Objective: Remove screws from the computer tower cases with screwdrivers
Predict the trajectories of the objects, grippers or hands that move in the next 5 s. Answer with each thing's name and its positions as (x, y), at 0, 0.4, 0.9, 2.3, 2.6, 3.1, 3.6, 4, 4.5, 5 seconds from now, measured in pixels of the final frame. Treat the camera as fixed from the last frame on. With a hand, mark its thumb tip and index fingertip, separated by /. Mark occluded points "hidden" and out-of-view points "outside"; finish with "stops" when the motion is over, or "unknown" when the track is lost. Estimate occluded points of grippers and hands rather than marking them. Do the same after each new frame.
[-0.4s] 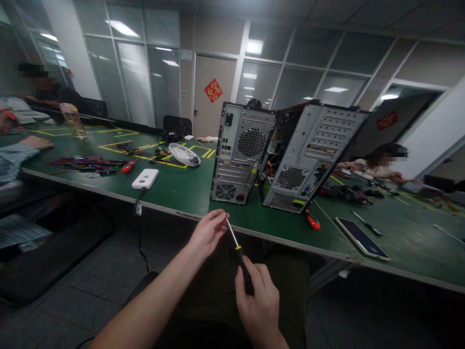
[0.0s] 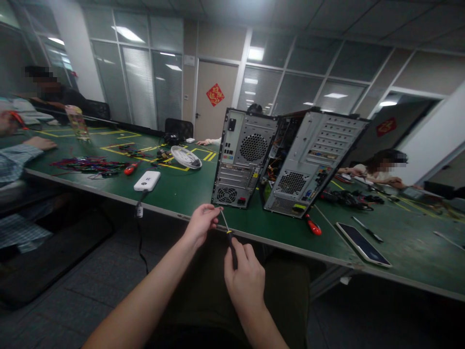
black and yellow screwdriver: (230, 236) (221, 225) (219, 224) (218, 220) (219, 219) (216, 219) (216, 219) (215, 220) (213, 220) (211, 221)
left hand: (224, 208)/(213, 208) (211, 203)/(208, 201) (207, 199)/(206, 198) (206, 195)/(206, 195) (209, 195)/(209, 191) (212, 182)/(215, 179) stops
right hand: (233, 249)/(230, 238) (223, 237)/(222, 229) (219, 235)/(220, 228) (219, 231)/(218, 227) (219, 229)/(219, 226) (216, 237)/(214, 226) (212, 232)/(211, 228) (214, 238)/(212, 227) (210, 243)/(206, 228) (212, 247)/(202, 233)

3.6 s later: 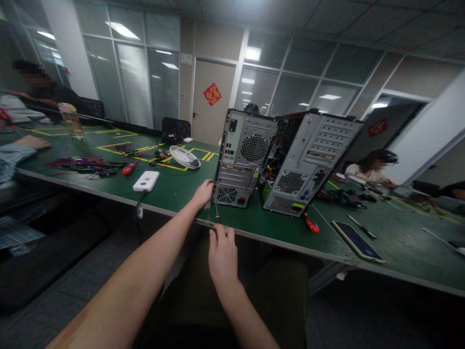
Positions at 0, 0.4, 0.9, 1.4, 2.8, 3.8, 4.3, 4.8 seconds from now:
right hand: (213, 232)/(212, 228) (215, 238)/(214, 227) (212, 243)/(207, 228) (213, 247)/(203, 233) (216, 255)/(203, 239) (217, 254)/(203, 237) (221, 248)/(207, 232) (212, 244)/(210, 229)

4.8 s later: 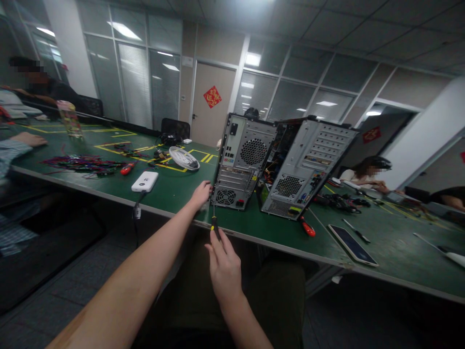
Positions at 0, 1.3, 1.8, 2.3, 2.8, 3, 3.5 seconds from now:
right hand: (210, 246)/(209, 231) (211, 250)/(206, 232) (208, 244)/(211, 231) (213, 248)/(206, 234) (211, 248)/(202, 241) (215, 249)/(204, 238) (214, 247)/(210, 236)

